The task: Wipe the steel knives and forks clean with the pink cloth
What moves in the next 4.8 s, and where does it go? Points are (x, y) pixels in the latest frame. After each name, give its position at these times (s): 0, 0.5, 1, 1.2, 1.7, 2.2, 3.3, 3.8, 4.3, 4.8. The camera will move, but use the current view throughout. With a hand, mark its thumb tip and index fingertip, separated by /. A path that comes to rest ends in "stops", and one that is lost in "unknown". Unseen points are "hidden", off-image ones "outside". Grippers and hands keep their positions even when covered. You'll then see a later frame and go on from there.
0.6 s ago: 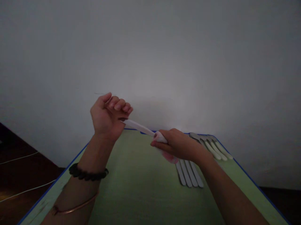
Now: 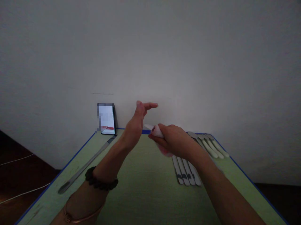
pink and white cloth: (160, 139) (180, 120) (196, 116) (171, 124) (179, 120) (183, 118) (205, 115) (189, 119) (169, 130) (160, 140)
steel table knife: (153, 130) (180, 126) (182, 127) (174, 121) (174, 126) (183, 120) (188, 127) (185, 129) (172, 131) (156, 149)
left hand: (138, 99)/(158, 107) (171, 145)/(173, 145) (175, 135)/(165, 145) (172, 132)/(167, 141) (168, 132)/(165, 143) (166, 146)/(165, 152) (174, 136)/(168, 152) (178, 138)/(170, 153) (166, 144)/(162, 159) (149, 155)/(150, 157)
right hand: (151, 135)/(158, 137) (185, 101)/(176, 114) (209, 99)/(193, 108) (180, 108)/(167, 115) (194, 105)/(175, 111) (195, 102)/(179, 107) (220, 101)/(206, 105) (200, 105)/(186, 112) (179, 114)/(167, 125) (167, 126)/(162, 132)

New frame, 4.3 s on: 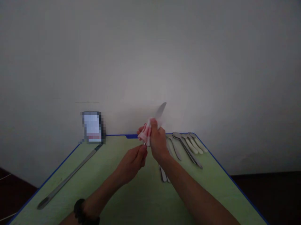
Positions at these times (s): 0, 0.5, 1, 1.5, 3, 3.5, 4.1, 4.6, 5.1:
pink and white cloth: (147, 131) (141, 142) (156, 132) (152, 137) (153, 135) (149, 138) (148, 139) (152, 136) (155, 136)
steel table knife: (150, 133) (140, 151) (150, 144) (147, 149) (152, 151) (146, 157) (144, 155) (146, 155) (153, 146)
left hand: (146, 144)/(143, 159) (134, 157)/(136, 159) (138, 162)/(137, 166) (137, 164)/(136, 166) (145, 179)/(136, 191) (144, 170)/(140, 186) (142, 166)/(138, 181) (142, 171)/(133, 184) (140, 176)/(141, 180)
right hand: (155, 116)/(146, 127) (147, 129)/(143, 134) (163, 119)/(157, 126) (158, 125)/(152, 134) (159, 122)/(149, 128) (152, 124)/(145, 131) (151, 126)/(142, 134) (157, 122)/(149, 130) (161, 121)/(156, 131)

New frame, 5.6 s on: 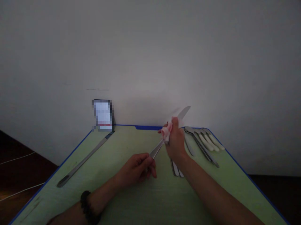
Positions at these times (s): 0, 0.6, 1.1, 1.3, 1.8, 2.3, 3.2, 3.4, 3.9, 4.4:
pink and white cloth: (167, 131) (163, 133) (175, 126) (173, 125) (161, 132) (157, 135) (180, 141) (177, 146) (177, 142) (197, 137)
steel table knife: (166, 136) (160, 142) (168, 142) (167, 138) (162, 146) (167, 140) (149, 125) (153, 137) (153, 135) (148, 129)
left hand: (155, 158)/(154, 168) (155, 159)/(148, 173) (157, 162)/(161, 171) (158, 152)/(155, 164) (158, 154)/(157, 166) (140, 97)/(151, 104) (138, 120)/(138, 121) (142, 132)/(142, 135) (136, 130)/(135, 133) (126, 125)/(125, 129)
right hand: (174, 116)/(166, 127) (168, 119)/(161, 129) (182, 112)/(172, 118) (178, 111)/(167, 119) (167, 116)/(157, 127) (152, 122)/(154, 136) (167, 135)/(175, 145) (162, 140)/(171, 154) (164, 139)/(172, 146) (184, 132)/(190, 140)

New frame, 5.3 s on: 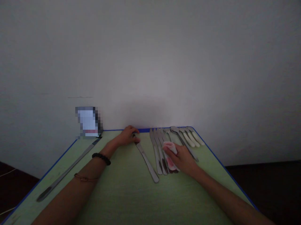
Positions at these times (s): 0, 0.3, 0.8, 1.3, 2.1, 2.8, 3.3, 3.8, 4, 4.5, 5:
pink and white cloth: (170, 154) (168, 149) (168, 150) (167, 149) (171, 149) (148, 137) (146, 138) (156, 122) (155, 121) (140, 125) (132, 135)
steel table knife: (146, 159) (146, 158) (150, 151) (151, 151) (150, 153) (137, 157) stops
steel table knife: (73, 166) (73, 166) (73, 166) (73, 166) (73, 166) (77, 152) (92, 172) (112, 138) (114, 134) (123, 127) (116, 128)
left hand: (139, 140)/(139, 134) (146, 157)/(140, 141) (152, 152)/(148, 137) (154, 153)/(150, 137) (149, 147)/(147, 135) (81, 160)/(86, 155) (86, 168)/(92, 168) (118, 142)/(117, 147) (131, 142)/(133, 141) (134, 143)/(139, 147) (136, 146)/(134, 160)
right hand: (164, 147)/(163, 149) (166, 151)/(164, 146) (165, 152)/(164, 150) (163, 150)/(163, 149) (167, 145)/(165, 144) (149, 138)/(143, 133) (144, 142)/(140, 136) (149, 122)/(150, 117) (149, 119)/(150, 115) (142, 126)/(139, 123) (129, 132)/(132, 137)

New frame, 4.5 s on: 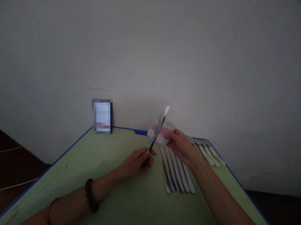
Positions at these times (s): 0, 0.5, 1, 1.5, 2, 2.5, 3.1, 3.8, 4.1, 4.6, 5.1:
pink and white cloth: (161, 132) (151, 141) (166, 130) (173, 131) (170, 131) (172, 129) (149, 141) (148, 141) (168, 128) (165, 130) (163, 130)
steel table knife: (156, 136) (156, 138) (162, 142) (153, 138) (152, 138) (153, 137) (153, 140) (152, 140) (161, 142) (158, 143) (157, 142)
left hand: (151, 150)/(154, 155) (153, 154)/(149, 169) (153, 155)/(152, 168) (148, 147)/(148, 156) (148, 147)/(148, 156) (149, 148)/(149, 157) (147, 148)/(146, 159) (145, 150)/(143, 161) (150, 154)/(151, 165) (150, 152)/(151, 164) (149, 153)/(148, 165)
right hand: (164, 133)/(161, 128) (149, 137)/(150, 142) (169, 123)/(162, 130) (176, 127)/(174, 125) (169, 127)/(169, 126) (172, 127)/(169, 123) (156, 150)/(148, 133) (156, 148)/(146, 134) (171, 138)/(168, 120) (169, 139)/(167, 120) (166, 140)/(166, 122)

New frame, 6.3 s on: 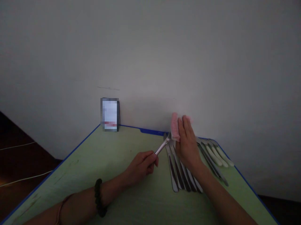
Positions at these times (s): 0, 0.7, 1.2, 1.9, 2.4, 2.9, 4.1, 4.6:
pink and white cloth: (178, 127) (175, 127) (166, 132) (172, 131) (182, 124) (171, 135) (189, 128) (188, 131)
steel table knife: (168, 139) (166, 137) (160, 136) (165, 141) (167, 138) (161, 136) (175, 141) (174, 146)
left hand: (159, 153)/(156, 165) (153, 146)/(160, 159) (155, 147)/(155, 153) (156, 153)/(155, 159) (158, 153)/(156, 159) (158, 152)/(157, 156) (162, 158)/(162, 161) (162, 161)/(159, 166)
right hand: (177, 136)/(179, 118) (176, 137)/(179, 119) (170, 143)/(168, 124) (176, 141)/(172, 123) (179, 131)/(180, 117) (169, 134)/(163, 137) (193, 120)/(194, 123) (191, 125)/(185, 129)

